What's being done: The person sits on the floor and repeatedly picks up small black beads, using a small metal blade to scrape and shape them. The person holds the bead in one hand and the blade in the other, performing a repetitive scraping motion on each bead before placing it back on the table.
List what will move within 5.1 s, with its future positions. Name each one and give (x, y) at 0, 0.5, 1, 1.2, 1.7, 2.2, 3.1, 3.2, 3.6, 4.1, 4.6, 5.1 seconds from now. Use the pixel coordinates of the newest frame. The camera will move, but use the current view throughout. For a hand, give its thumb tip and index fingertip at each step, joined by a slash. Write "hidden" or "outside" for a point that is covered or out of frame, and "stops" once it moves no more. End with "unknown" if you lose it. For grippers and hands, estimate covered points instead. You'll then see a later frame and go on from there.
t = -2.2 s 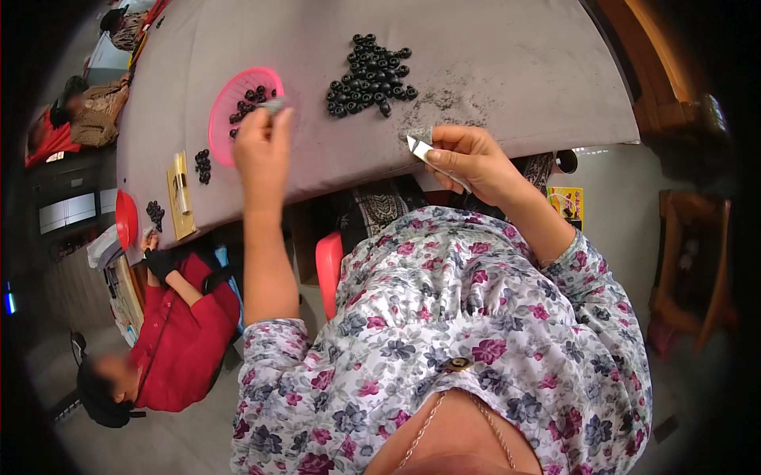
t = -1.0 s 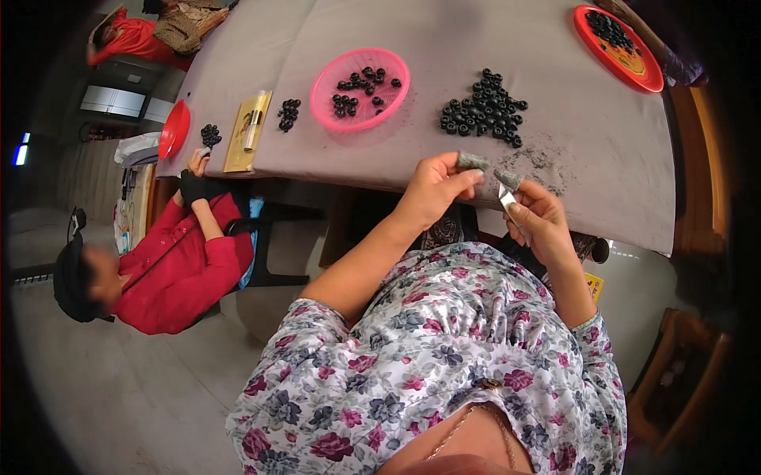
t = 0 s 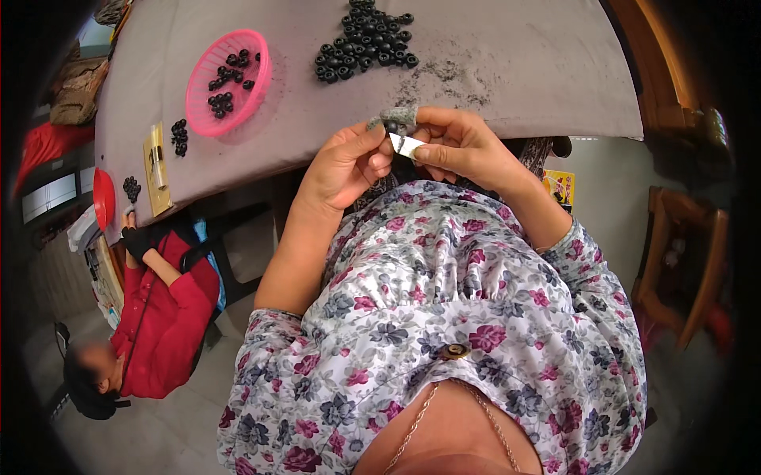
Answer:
small metal blade: (409, 147) (409, 148) (407, 146) (408, 151) (410, 156) (410, 153) (414, 150) (417, 140) (414, 137) (412, 139) (412, 126) (411, 135)
black bead: (394, 128) (392, 128) (390, 134) (389, 137) (390, 140) (391, 138) (372, 137) (308, 101) hidden hidden hidden hidden
black bead: hidden hidden hidden hidden hidden hidden hidden hidden (321, 63) (321, 65) (358, 82) (392, 118)
left hand: (375, 125)/(385, 134) (373, 126)/(390, 131) (377, 129)/(392, 132) (377, 136)/(389, 144) (375, 134)/(390, 146) (375, 133)/(386, 146) (353, 131)/(363, 135) (297, 99)/(304, 103) (308, 59)/(295, 58) (324, 72)/(307, 76) (346, 78)/(349, 88) (373, 114)/(386, 126)
right hand: (418, 152)/(405, 137) (417, 152)/(410, 147) (417, 151)/(409, 148) (420, 159)/(403, 144) (420, 161)/(399, 145) (419, 154)/(403, 152) (421, 151)/(416, 154) (422, 143)/(416, 146) (420, 139)/(412, 142) (419, 142)/(420, 150) (422, 132)/(406, 97) (419, 141)/(402, 117)

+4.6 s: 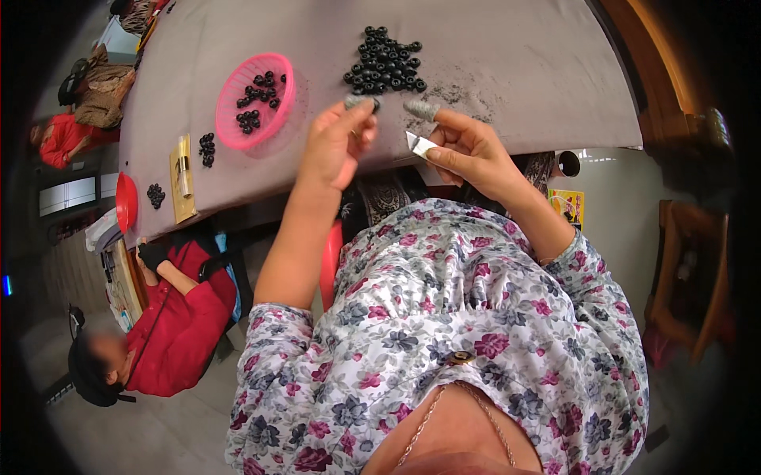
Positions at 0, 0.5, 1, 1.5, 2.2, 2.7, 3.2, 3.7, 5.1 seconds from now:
small metal blade: (422, 146) (421, 154) (420, 160) (420, 166) (417, 165) (419, 163) (417, 157) (416, 160) (418, 166)
black bead: (373, 106) (404, 139) (403, 147) (404, 150) (401, 156) (402, 159) hidden hidden hidden
black bead: hidden (340, 108) (340, 108) (340, 108) (340, 108) (340, 108) (340, 108) (341, 107) (401, 155)
left hand: (363, 101)/(365, 111) (387, 135)/(399, 146) (388, 143)/(399, 154) (387, 146)/(399, 157) (386, 150)/(399, 157) (388, 153)/(399, 162) (272, 97)/(266, 107) (344, 110)/(332, 111) (384, 151)/(398, 161)
right hand: (430, 151)/(417, 119) (428, 160)/(413, 138) (427, 167)/(411, 146) (427, 172)/(416, 160) (424, 168)/(416, 167) (425, 161)/(418, 170) (422, 156)/(417, 165) (424, 160)/(420, 170) (428, 170)/(413, 162)

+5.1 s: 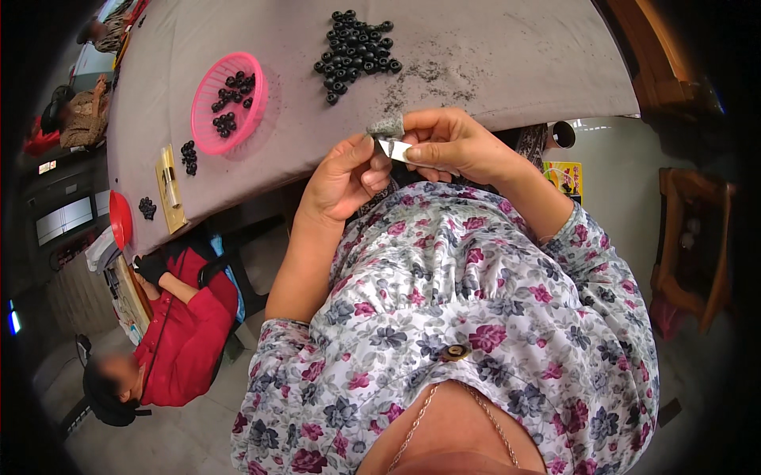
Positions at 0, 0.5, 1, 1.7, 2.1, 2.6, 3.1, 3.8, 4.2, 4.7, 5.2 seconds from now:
black bead: (333, 97) (333, 97) (333, 97) (332, 99) (331, 105) (351, 120) (379, 127) (383, 138) (384, 141) hidden hidden
left hand: (362, 139)/(378, 147) (368, 140)/(389, 147) (361, 139)/(370, 143) (328, 94)/(311, 106) (340, 104)/(321, 112) (348, 115)/(346, 130) (362, 122)/(371, 134) (366, 133)/(383, 146) (369, 136)/(386, 143) (235, 101)/(229, 103) (319, 66)/(309, 69)
right hand: (410, 154)/(394, 147) (407, 145)/(397, 148) (412, 145)/(398, 147) (411, 147)/(403, 150) (409, 146)/(407, 153) (406, 147)/(390, 115) (408, 152)/(389, 126) (411, 149)/(399, 150) (409, 141)/(406, 150) (407, 138)/(397, 144) (406, 143)/(398, 149)

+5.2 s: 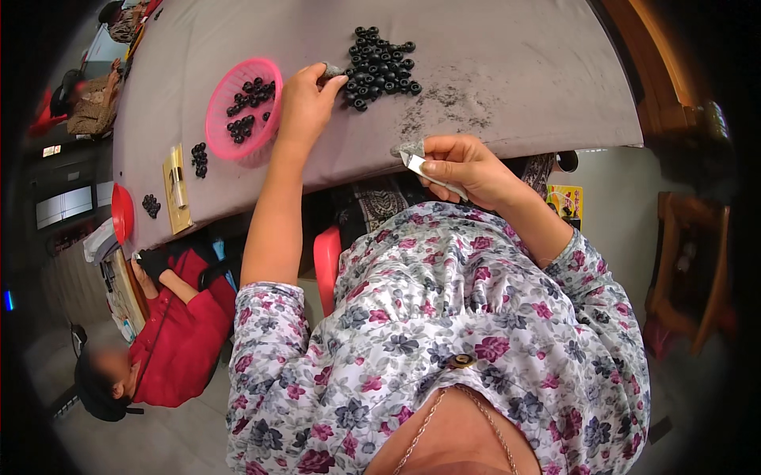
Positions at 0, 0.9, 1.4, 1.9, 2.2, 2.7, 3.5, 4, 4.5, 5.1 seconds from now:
black bead: (345, 75) (336, 104) (403, 147) (400, 149) (400, 155) (403, 162) (398, 161) (393, 164) hidden hidden
left hand: (341, 79)/(330, 82) (342, 109)/(329, 106) (389, 140)/(407, 144) (382, 143)/(392, 158) (384, 148)/(399, 161) (387, 155)/(403, 163) (383, 153)/(404, 159) (372, 161)/(385, 163) (317, 98)/(311, 94) (352, 106)/(340, 98)
right hand: (423, 165)/(414, 169) (425, 160)/(412, 154) (421, 171)/(406, 139) (425, 173)/(406, 151) (427, 172)/(413, 161) (428, 168)/(412, 166) (426, 173)/(409, 167) (427, 167)/(418, 169) (426, 162)/(427, 170) (427, 160)/(417, 166)

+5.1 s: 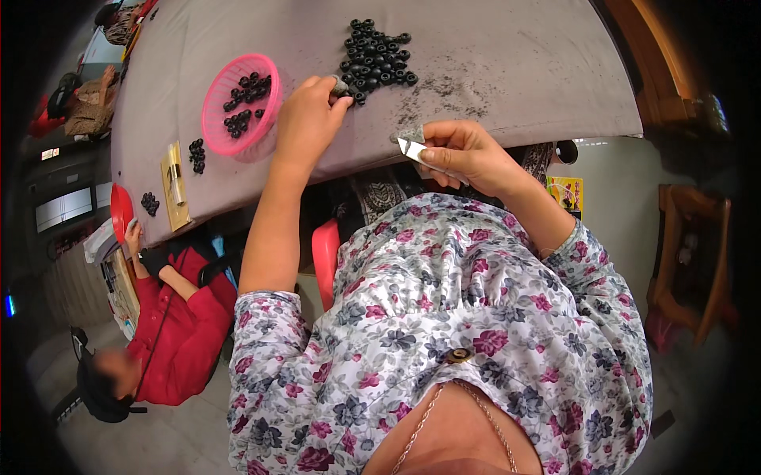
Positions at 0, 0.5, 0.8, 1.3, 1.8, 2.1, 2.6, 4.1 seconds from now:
black bead: (345, 93) (397, 136) (397, 140) (398, 144) (395, 145) (396, 145) (392, 152) hidden
left hand: (346, 100)/(334, 92) (381, 129)/(387, 139) (378, 135)/(394, 143) (379, 142)/(396, 150) (378, 141)/(392, 151) (377, 141)/(392, 150) (375, 145)/(391, 152) (369, 101)/(342, 105)
right hand: (422, 151)/(413, 157) (419, 160)/(404, 126) (420, 163)/(403, 145) (421, 162)/(408, 157) (420, 163)/(400, 147) (421, 164)/(399, 148) (419, 163)/(402, 161) (423, 145)/(420, 156)

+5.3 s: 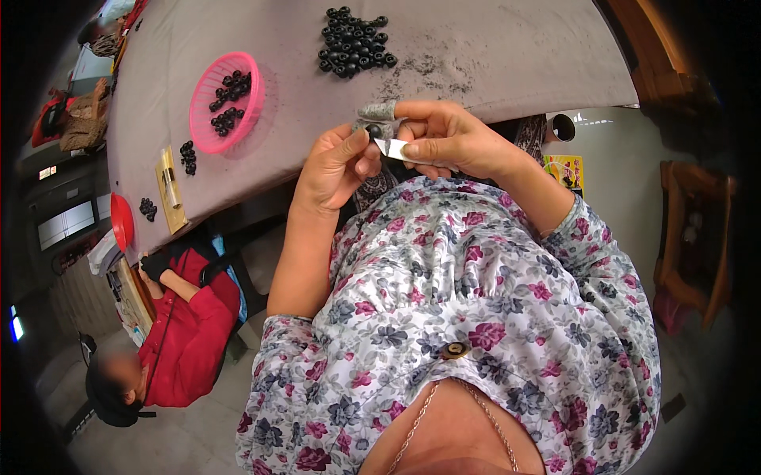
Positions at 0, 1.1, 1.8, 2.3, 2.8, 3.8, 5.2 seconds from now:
black bead: hidden hidden hidden hidden (337, 70) (329, 63) (381, 119)
left hand: (360, 130)/(370, 139) (363, 131)/(377, 141) (361, 128)/(375, 138) (361, 131)/(375, 141) (363, 132)/(376, 140) (332, 69)/(316, 70) (361, 114)/(381, 116)
right hand: (408, 149)/(381, 120) (406, 137)/(390, 138) (407, 140)/(390, 136) (407, 143)/(393, 143) (407, 133)/(391, 135) (407, 134)/(401, 144) (408, 139)/(388, 113)

